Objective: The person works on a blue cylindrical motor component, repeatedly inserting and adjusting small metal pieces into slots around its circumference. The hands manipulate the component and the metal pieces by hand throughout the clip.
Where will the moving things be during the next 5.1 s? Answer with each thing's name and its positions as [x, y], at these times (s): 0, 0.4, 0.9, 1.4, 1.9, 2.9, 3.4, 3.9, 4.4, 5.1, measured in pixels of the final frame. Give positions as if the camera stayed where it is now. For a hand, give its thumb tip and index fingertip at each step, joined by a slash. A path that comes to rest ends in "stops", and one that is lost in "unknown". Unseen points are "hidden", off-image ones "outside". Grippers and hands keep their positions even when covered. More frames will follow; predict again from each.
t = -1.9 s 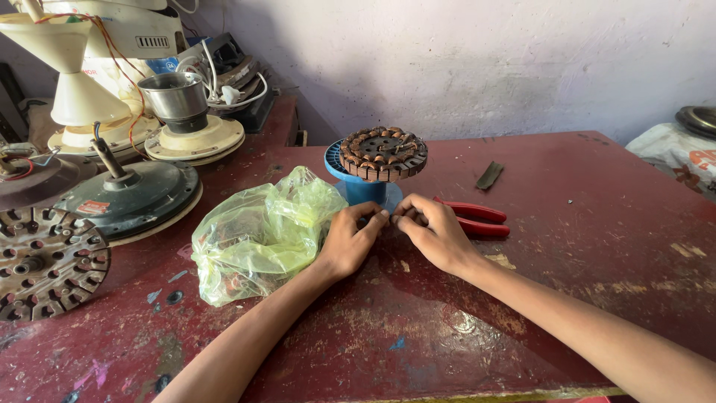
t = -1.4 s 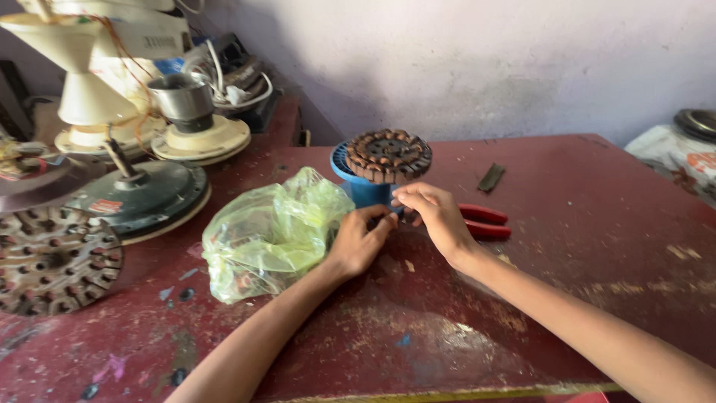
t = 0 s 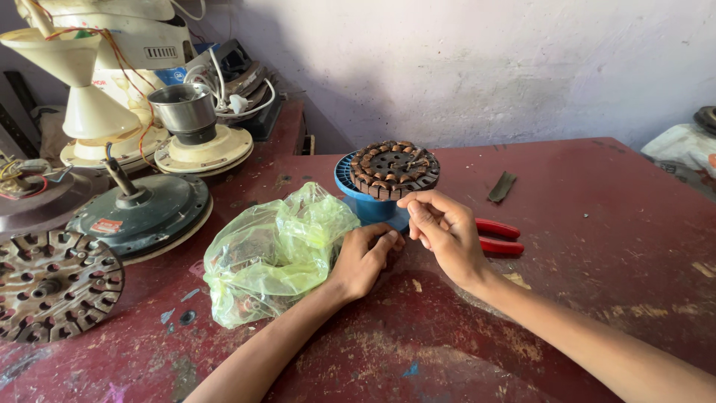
thin copper wire: [403, 222] [374, 226] [381, 225] [385, 235] [401, 232] [411, 234] [387, 220] [386, 226] [381, 228] [400, 231]
left hand: [392, 232]/[398, 242] [371, 222]/[376, 232] [372, 204]/[392, 220] [371, 211]/[385, 221] [395, 246]/[398, 250] [411, 257]/[409, 254] [371, 206]/[394, 211] [387, 213]/[388, 218] [382, 208]/[383, 210] [401, 254]/[398, 254]
right hand: [413, 208]/[400, 209] [385, 232]/[374, 228] [394, 245]/[389, 245] [398, 253]/[402, 259] [414, 219]/[398, 218] [418, 210]/[408, 212] [398, 231]/[389, 225] [391, 240]/[389, 235] [389, 245]/[383, 238] [401, 214]/[388, 218]

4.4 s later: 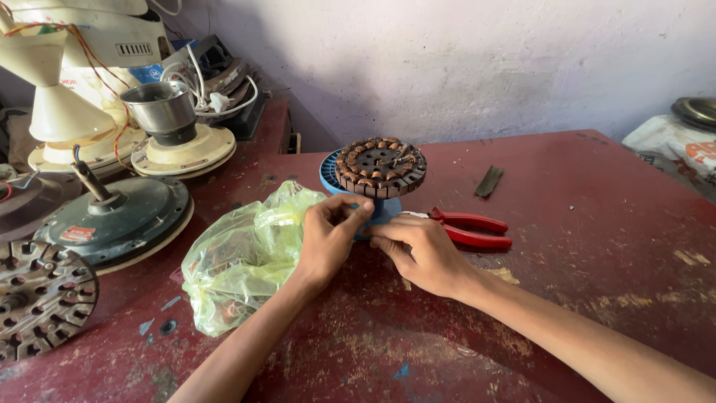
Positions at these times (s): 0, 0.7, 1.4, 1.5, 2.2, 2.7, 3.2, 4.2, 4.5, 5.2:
thin copper wire: [369, 226] [388, 228] [397, 223] [386, 220] [369, 222] [369, 231] [369, 238] [375, 216] [381, 221] [382, 231]
left hand: [370, 206]/[371, 208] [391, 252]/[387, 252] [388, 246]/[387, 244] [382, 230]/[386, 225] [366, 203]/[375, 199] [365, 213]/[372, 223] [362, 220]/[366, 225] [371, 231]/[375, 225] [379, 237]/[380, 232] [376, 217]/[377, 226]
right hand: [378, 244]/[372, 236] [389, 211]/[376, 216] [403, 203]/[393, 203] [394, 212]/[384, 211] [380, 247]/[375, 240] [382, 254]/[374, 246] [381, 260]/[378, 253] [380, 212]/[372, 210] [378, 210]/[374, 214] [394, 249]/[387, 247]

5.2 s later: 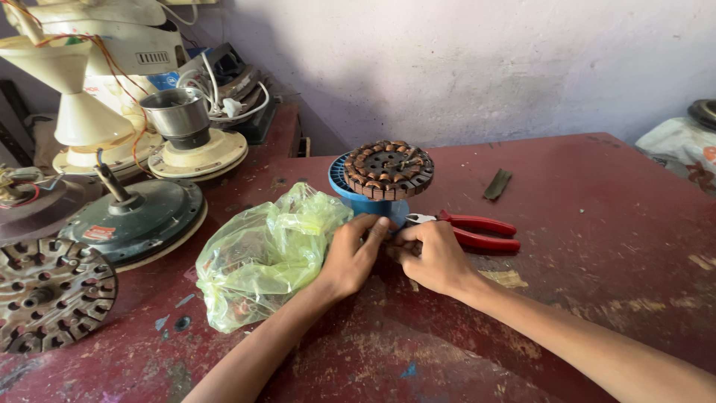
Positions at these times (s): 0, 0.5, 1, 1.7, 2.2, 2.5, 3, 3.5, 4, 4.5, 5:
thin copper wire: [390, 234] [402, 228] [407, 229] [373, 213] [376, 225] [374, 231] [387, 216] [389, 216] [402, 232] [408, 229] [380, 214]
left hand: [385, 219]/[385, 229] [404, 244]/[401, 238] [402, 241]/[397, 249] [362, 199]/[385, 210] [377, 202]/[382, 204] [375, 207]/[376, 210] [382, 217]/[385, 211] [383, 222]/[387, 216] [404, 258]/[398, 261] [401, 247]/[394, 254] [367, 206]/[388, 212]
right hand: [402, 252]/[395, 250] [408, 210]/[391, 216] [415, 202]/[403, 211] [383, 229]/[377, 221] [383, 245]/[386, 242] [377, 257]/[386, 256] [393, 223]/[389, 225] [395, 216]/[383, 223] [404, 213]/[392, 219] [413, 199]/[403, 205] [401, 230]/[392, 228]

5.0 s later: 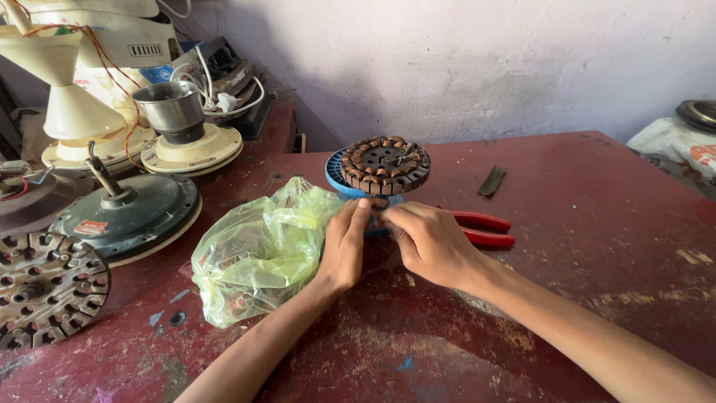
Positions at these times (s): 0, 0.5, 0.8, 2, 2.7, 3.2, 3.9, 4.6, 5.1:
thin copper wire: [376, 210] [386, 232] [389, 227] [396, 229] [375, 221] [370, 226] [378, 229] [379, 218] [374, 213]
left hand: [363, 202]/[383, 208] [381, 220]/[382, 221] [384, 229]/[384, 224] [384, 245]/[392, 241] [366, 204]/[389, 217] [370, 201]/[376, 204] [378, 217]/[379, 206] [378, 227]/[382, 215] [371, 229]/[372, 232]
right hand: [396, 227]/[387, 224] [401, 258]/[408, 262] [397, 232]/[387, 230] [396, 208]/[380, 197] [386, 242]/[380, 221] [375, 257]/[382, 244] [382, 255]/[388, 248] [387, 218]/[382, 211] [376, 202]/[376, 196]

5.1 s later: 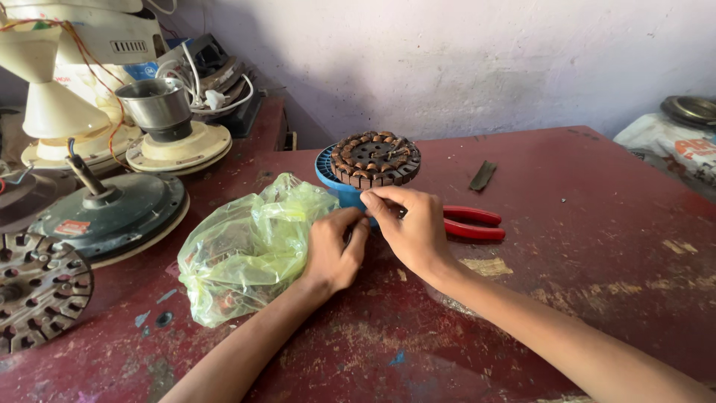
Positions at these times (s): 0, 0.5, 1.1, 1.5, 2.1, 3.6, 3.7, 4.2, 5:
thin copper wire: [366, 209] [365, 218] [385, 222] [389, 219] [412, 234] [388, 239] [387, 238] [398, 236] [369, 216]
left hand: [363, 226]/[364, 229] [351, 209]/[357, 209] [384, 230]/[377, 253] [385, 222]/[399, 238] [402, 261]/[386, 279] [393, 279]/[377, 284] [391, 282]/[379, 286] [379, 279]/[383, 271] [354, 202]/[377, 213]
right hand: [367, 198]/[368, 192] [381, 227]/[375, 227] [394, 206]/[386, 219] [399, 205]/[387, 215] [427, 173]/[406, 183] [381, 213]/[378, 224] [383, 214]/[378, 224] [412, 192]/[420, 213] [379, 231]/[374, 224]

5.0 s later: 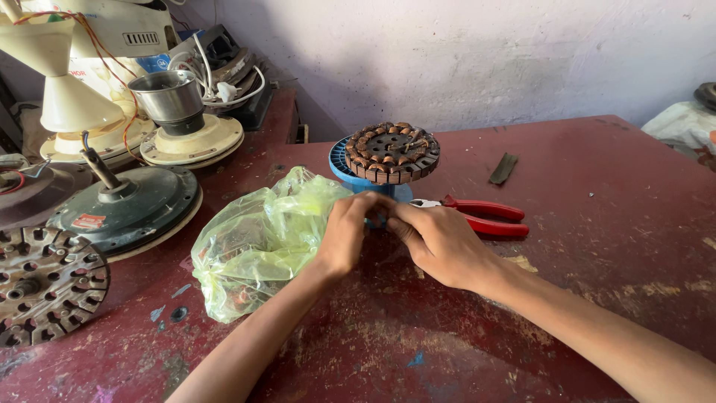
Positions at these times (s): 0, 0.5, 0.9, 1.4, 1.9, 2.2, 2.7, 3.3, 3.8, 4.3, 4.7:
thin copper wire: [384, 210] [380, 220] [395, 218] [408, 215] [382, 209] [391, 209] [382, 233] [397, 206] [395, 212] [390, 215] [393, 219]
left hand: [368, 196]/[391, 207] [375, 195]/[387, 202] [388, 216]/[394, 214] [405, 236]/[407, 230] [376, 211]/[377, 208] [386, 202]/[394, 205] [383, 202]/[389, 201] [380, 229]/[397, 216] [401, 245]/[390, 244] [408, 255]/[393, 254] [391, 233]/[382, 231]
right hand: [394, 226]/[388, 218] [381, 247]/[384, 239] [399, 216]/[405, 221] [414, 192]/[403, 200] [406, 214]/[391, 208] [404, 231]/[394, 215] [389, 260]/[394, 258] [407, 208]/[397, 204] [399, 207]/[395, 199] [391, 208]/[386, 198] [401, 219]/[394, 217]

